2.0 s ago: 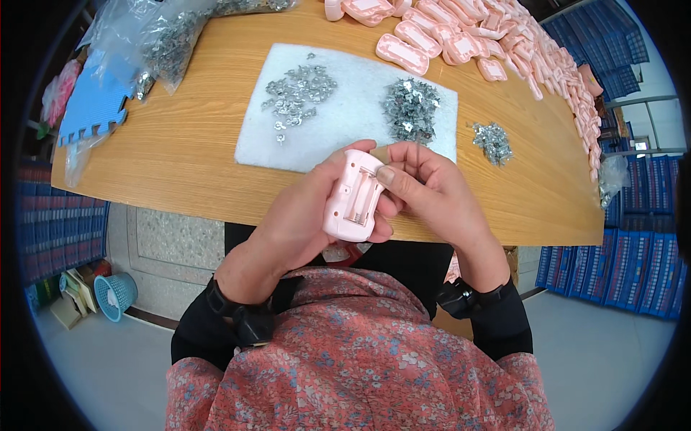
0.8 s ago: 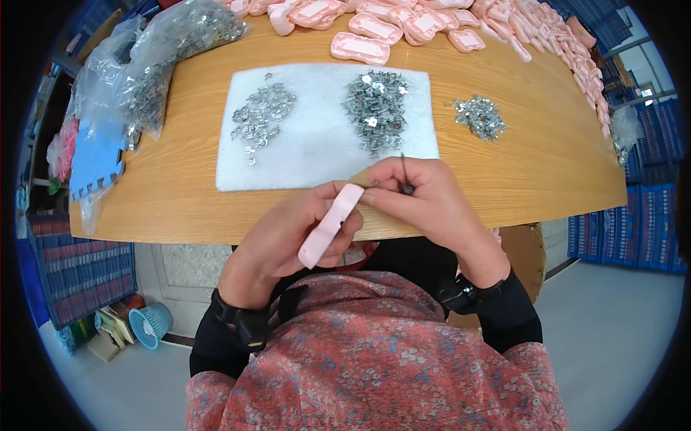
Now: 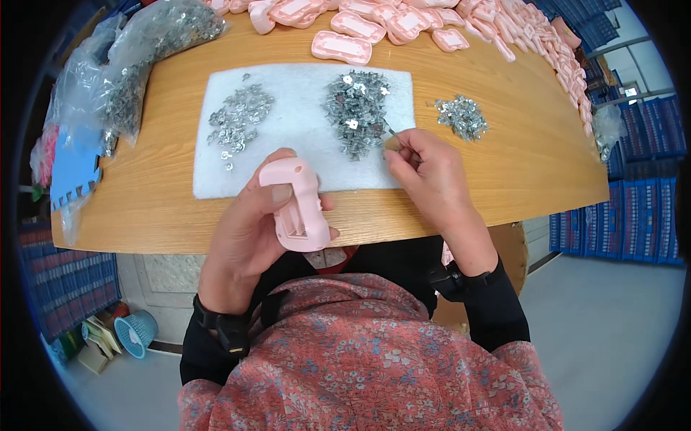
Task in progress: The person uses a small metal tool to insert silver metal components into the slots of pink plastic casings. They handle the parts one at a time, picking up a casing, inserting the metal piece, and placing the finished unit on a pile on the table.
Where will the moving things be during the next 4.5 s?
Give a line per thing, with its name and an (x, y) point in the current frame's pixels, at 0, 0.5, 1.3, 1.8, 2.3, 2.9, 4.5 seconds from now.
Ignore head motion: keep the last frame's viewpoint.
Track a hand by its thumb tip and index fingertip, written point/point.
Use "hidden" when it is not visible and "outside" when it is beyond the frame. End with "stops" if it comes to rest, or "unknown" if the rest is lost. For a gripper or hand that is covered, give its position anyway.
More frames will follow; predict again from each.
pink plastic casing: (295, 205) (328, 203) (326, 195) (332, 209) (336, 210) (354, 220) (440, 239)
thin metal tool: (397, 139) (396, 181) (393, 176) (376, 180) (391, 187) (410, 164) (502, 221)
small silver metal contact: hidden (358, 173) (355, 190) (346, 182) (348, 185) hidden hidden
left hand: (283, 188)/(301, 154) (309, 157)/(356, 151) (351, 202)/(357, 158) (315, 150)/(363, 160) (326, 157)/(362, 157) (347, 202)/(360, 173) (398, 235)/(412, 218)
right hand: (391, 158)/(396, 149) (371, 182)/(383, 172) (369, 193)/(379, 186) (362, 189)/(360, 176) (368, 185)/(370, 170) (368, 190)/(367, 186) (473, 231)/(463, 224)

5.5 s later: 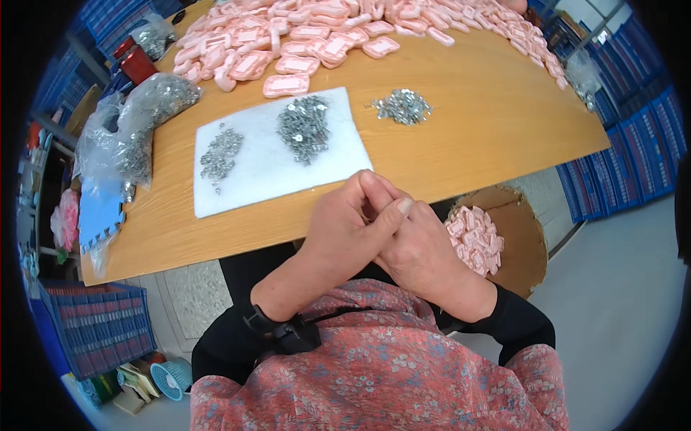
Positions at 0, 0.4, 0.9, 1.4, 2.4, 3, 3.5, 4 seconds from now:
pink plastic casing: (286, 85) (286, 85) (286, 85) (286, 85) (308, 84) (290, 73) (364, 194) (349, 185)
thin metal tool: hidden hidden hidden (377, 225) hidden (456, 155) (411, 163) (410, 171)
left hand: (402, 206)/(393, 199) (385, 185)/(370, 186) (386, 171)/(369, 165) (376, 133)/(359, 138) (299, 90)/(294, 85) (283, 72)/(280, 64) (345, 213)/(370, 188) (324, 204)/(322, 162)
right hand: (375, 246)/(369, 218) (369, 234)/(360, 195) (376, 226)/(362, 182) (387, 214)/(375, 191) (450, 138)/(431, 144) (435, 137)/(418, 141) (377, 174)/(363, 178) (373, 174)/(369, 167)

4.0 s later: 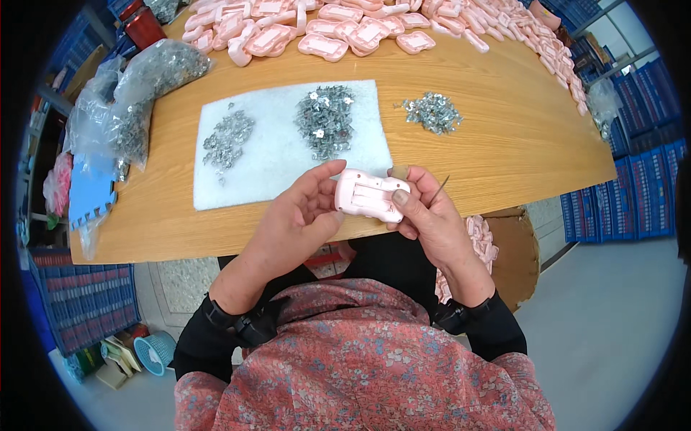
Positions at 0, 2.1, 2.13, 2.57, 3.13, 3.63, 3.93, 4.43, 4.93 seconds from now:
pink plastic casing: (371, 196) (387, 145) (393, 141) (414, 115) (413, 124) (387, 138) (389, 145) (384, 156) (373, 176)
thin metal tool: (438, 191) hidden hidden (479, 130) (475, 123) (458, 136) (446, 145) (452, 141) (415, 162)
small silver spring contact: hidden hidden hidden hidden hidden (410, 153) (411, 162) (421, 152) (389, 156)
left hand: (342, 215)/(344, 165) (409, 160)/(402, 141) (417, 155)/(406, 135) (429, 126)/(420, 104) (425, 131)/(418, 112) (404, 156)/(405, 133) (406, 166)/(409, 142) (402, 132)/(405, 138) (358, 121)/(402, 144)
right hand: (400, 188)/(394, 177) (444, 139)/(448, 141) (446, 140)/(450, 143) (444, 120)/(449, 129) (445, 128)/(446, 131) (417, 154)/(416, 156) (418, 161)/(418, 164) (426, 152)/(422, 157) (402, 164)/(408, 154)

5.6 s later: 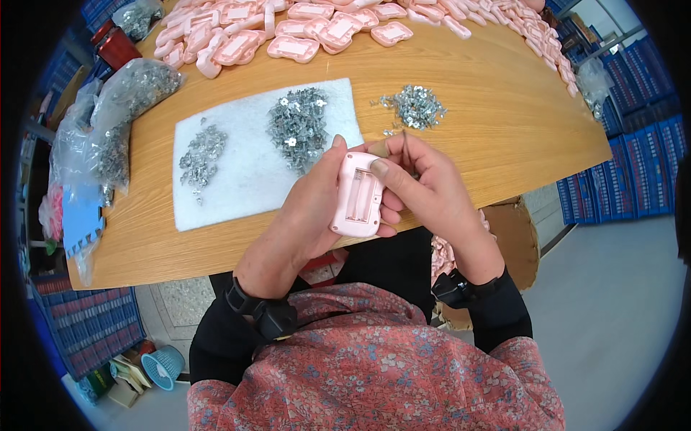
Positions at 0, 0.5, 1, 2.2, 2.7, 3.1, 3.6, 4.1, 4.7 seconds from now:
pink plastic casing: (360, 194) (368, 209) (311, 190) (303, 244) (245, 235) (238, 230) (234, 199) (235, 155) (236, 160)
thin metal tool: (408, 154) (408, 162) (403, 177) (367, 223) (297, 173) (294, 171) (292, 140) (298, 134) (303, 137)
small silver spring contact: (365, 172) hidden hidden hidden (243, 257) (239, 251) hidden hidden hidden
left hand: (342, 140)/(391, 163) (355, 188)/(369, 166) (317, 164)/(347, 163) (303, 223)/(338, 207) (220, 213)/(269, 195) (227, 210)/(255, 187) (244, 191)/(240, 161) (254, 161)/(240, 129) (259, 169)/(248, 131)
right hand: (376, 169)/(379, 164) (376, 181)/(380, 175) (362, 179)/(359, 168) (332, 229)/(326, 213) (306, 166)/(298, 157) (302, 165)/(299, 156) (275, 158)/(286, 151) (272, 154)/(289, 152) (274, 159)/(285, 157)

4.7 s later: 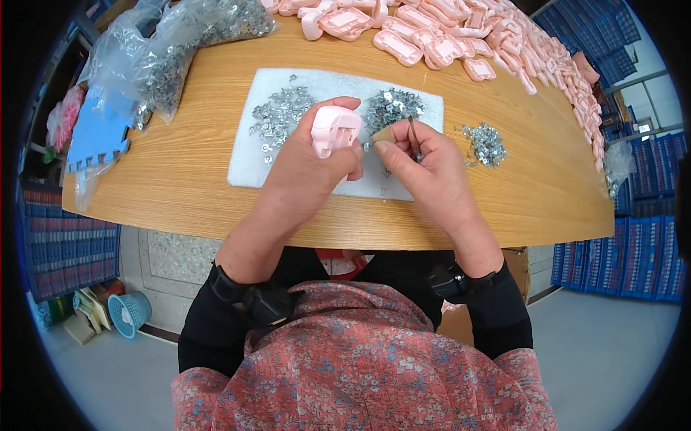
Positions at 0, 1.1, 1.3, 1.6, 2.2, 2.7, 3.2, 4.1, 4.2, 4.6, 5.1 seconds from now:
pink plastic casing: (336, 133) (350, 189) (351, 191) (353, 191) (358, 194) (361, 201) (367, 207) (372, 212) (375, 211) (342, 194) (330, 195)
thin metal tool: (413, 138) (379, 187) (380, 180) (394, 174) (383, 175) (405, 175) (408, 180) (412, 168) (415, 170) (420, 170) (454, 159)
small silver metal contact: (368, 145) (364, 167) (365, 169) (370, 171) (367, 172) (368, 177) hidden hidden hidden hidden hidden
left hand: (361, 152)/(355, 109) (335, 142)/(378, 153) (335, 146)/(377, 158) (337, 146)/(378, 158) (346, 149)/(384, 171) (348, 154)/(388, 184) (357, 159)/(394, 168) (363, 187)/(372, 166) (368, 185)/(377, 164) (355, 165)/(380, 174) (345, 160)/(373, 172)
right hand: (379, 148)/(386, 149) (378, 179)/(386, 168) (382, 178)/(386, 166) (380, 180)/(388, 170) (379, 179)/(385, 171) (375, 174)/(385, 170) (376, 178)/(374, 173) (383, 181)/(385, 178) (387, 174)/(385, 174) (381, 183)/(378, 167) (415, 172)/(414, 161)

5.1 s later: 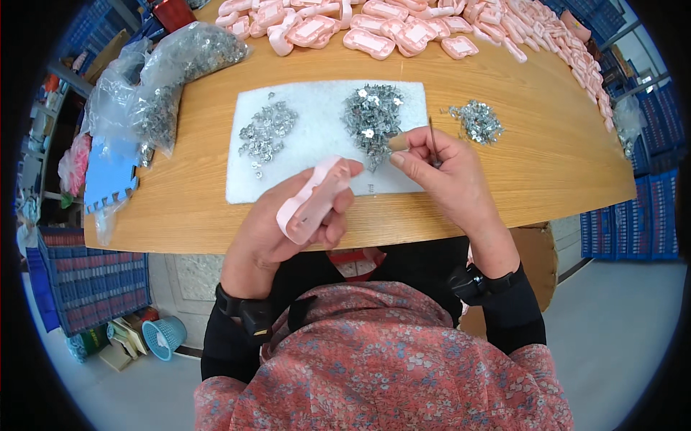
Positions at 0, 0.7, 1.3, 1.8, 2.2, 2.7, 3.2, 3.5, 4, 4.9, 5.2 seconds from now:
pink plastic casing: (314, 200) (317, 194) (367, 178) (370, 166) (365, 153) (378, 143) (397, 114) (407, 138) (396, 153) (398, 164) (400, 171)
thin metal tool: (433, 143) (411, 176) (420, 160) (430, 143) (431, 136) (439, 141) hidden hidden hidden hidden hidden
left hand: (320, 166)/(355, 171) (312, 172)/(327, 146) (388, 182)/(392, 150) (392, 183)/(392, 145) (385, 169)/(386, 133) (395, 159)/(392, 122) (417, 133)/(425, 112) (423, 164)/(433, 140) (416, 180)/(419, 150) (415, 198)/(422, 160) (420, 207)/(425, 171)
right hand: (394, 164)/(394, 153) (388, 182)/(392, 180) (403, 173)/(407, 173) (401, 168)/(408, 172) (405, 157)/(407, 159) (415, 157)/(419, 155) (452, 176)/(454, 173) (442, 205)/(445, 203) (425, 223)/(427, 221) (422, 252)/(421, 244) (414, 269)/(415, 258)

